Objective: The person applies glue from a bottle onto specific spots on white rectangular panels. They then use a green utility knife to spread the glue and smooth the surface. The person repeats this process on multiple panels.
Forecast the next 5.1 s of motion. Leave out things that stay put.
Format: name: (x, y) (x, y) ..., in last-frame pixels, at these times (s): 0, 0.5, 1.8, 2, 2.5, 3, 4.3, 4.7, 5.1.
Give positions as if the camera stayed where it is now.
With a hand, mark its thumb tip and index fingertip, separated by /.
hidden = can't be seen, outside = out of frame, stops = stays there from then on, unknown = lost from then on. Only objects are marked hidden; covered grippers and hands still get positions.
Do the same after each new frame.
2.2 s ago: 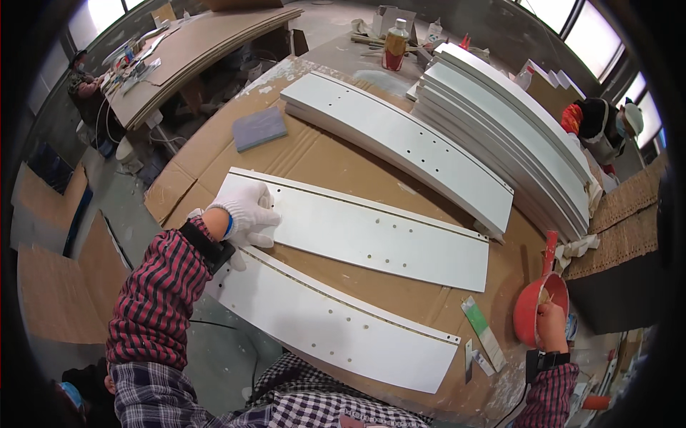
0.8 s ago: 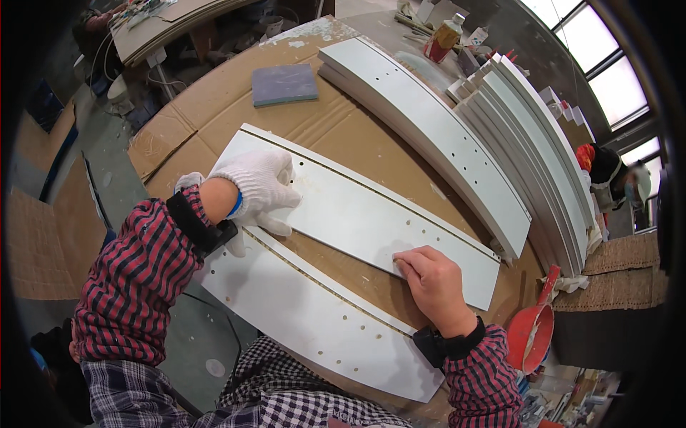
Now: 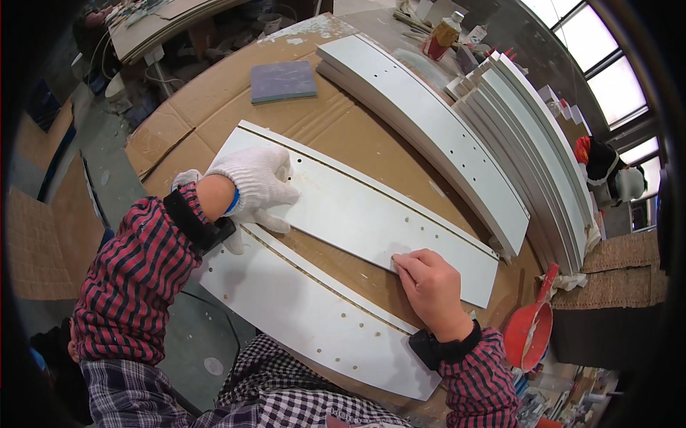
right hand: (400, 266)/(399, 261) (402, 270)/(398, 262) (402, 262)/(398, 257) (402, 263)/(398, 257) (422, 272)/(421, 265) (415, 297)/(416, 292) (401, 259)/(400, 252) (403, 255)/(409, 255) (398, 257)/(406, 258)

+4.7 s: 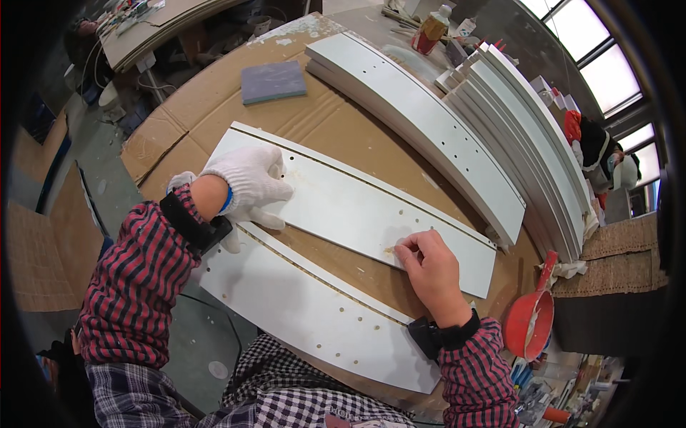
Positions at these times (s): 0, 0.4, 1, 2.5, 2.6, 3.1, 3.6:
white curved panel with holes: (358, 210) (358, 210) (359, 210) (371, 214) (374, 214) (367, 213) (362, 209)
small white glue bottle: (532, 323) (532, 323) (532, 323) (529, 321) (545, 322) (453, 293) (418, 283)
right hand: (400, 248)/(407, 248) (395, 251)/(403, 251) (390, 246)/(402, 248) (527, 320)/(528, 327) (539, 319)/(540, 324) (448, 298)/(451, 290) (413, 289)/(425, 289)

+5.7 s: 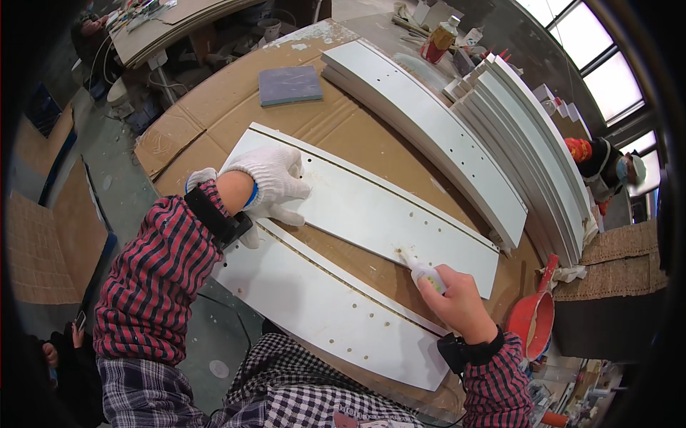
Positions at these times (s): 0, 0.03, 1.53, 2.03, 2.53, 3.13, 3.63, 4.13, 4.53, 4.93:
white curved panel with holes: (372, 210) (372, 210) (373, 211) (378, 217) (379, 218) (377, 222) (387, 219) (393, 220) (377, 216) (376, 216)
small white glue bottle: (426, 276) (426, 276) (435, 285) (547, 316) (528, 313) (531, 322) stops
small metal scraper blade: (473, 364) (473, 364) (473, 364) (473, 364) (473, 364) (466, 359) (457, 353) (480, 323) (420, 217) (412, 214)
left hand: (300, 191)/(286, 179) (300, 191)/(286, 179) (298, 194)/(285, 179) (297, 190)/(280, 177) (294, 189)/(279, 174) (284, 182)/(269, 172) (269, 180)/(261, 177) (299, 177)/(289, 157) (319, 214)/(312, 160) (321, 216)/(313, 162)
right hand: (421, 283)/(434, 286) (421, 283)/(434, 286) (431, 290)/(434, 292) (545, 319)/(545, 317) (526, 318)/(529, 322) (475, 361)/(479, 358) (463, 364)/(466, 362) (482, 329)/(483, 327) (432, 232)/(431, 227) (424, 225)/(420, 219)

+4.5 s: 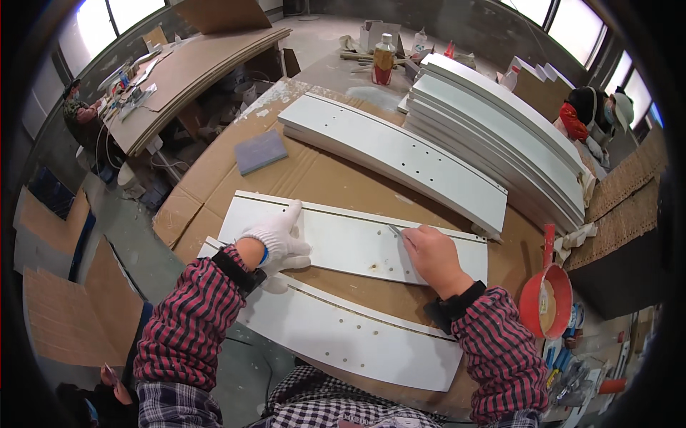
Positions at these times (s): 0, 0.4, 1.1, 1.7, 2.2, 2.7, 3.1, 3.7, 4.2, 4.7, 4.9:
small metal scraper blade: (397, 232) (389, 232) (378, 228) (383, 227) (374, 222) (376, 225) (371, 223) (366, 223) (378, 243) (391, 261) (417, 263)
right hand: (409, 243)/(408, 239) (400, 239)/(396, 234) (388, 235)/(384, 226) (395, 231)/(390, 224) (386, 228)/(382, 221) (387, 229)/(383, 223) (383, 226)/(378, 220) (381, 224)/(379, 219) (398, 250)/(396, 245) (411, 265)/(405, 261) (431, 269)/(427, 265)

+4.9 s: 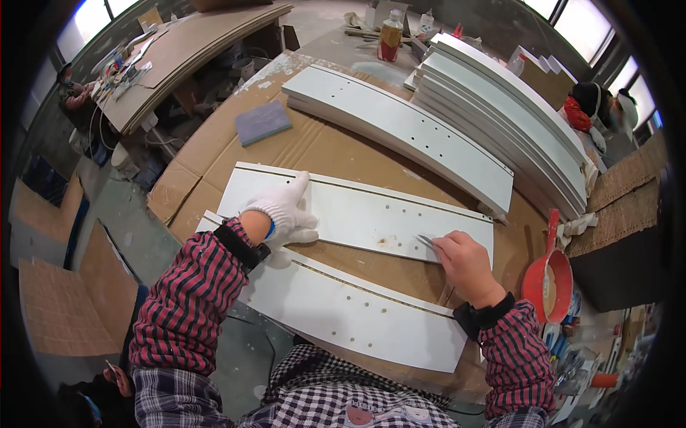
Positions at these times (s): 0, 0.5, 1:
small metal scraper blade: (426, 242) (437, 252) (399, 257)
right hand: (441, 248)/(438, 244) (450, 259)/(449, 254) (425, 269)/(414, 255)

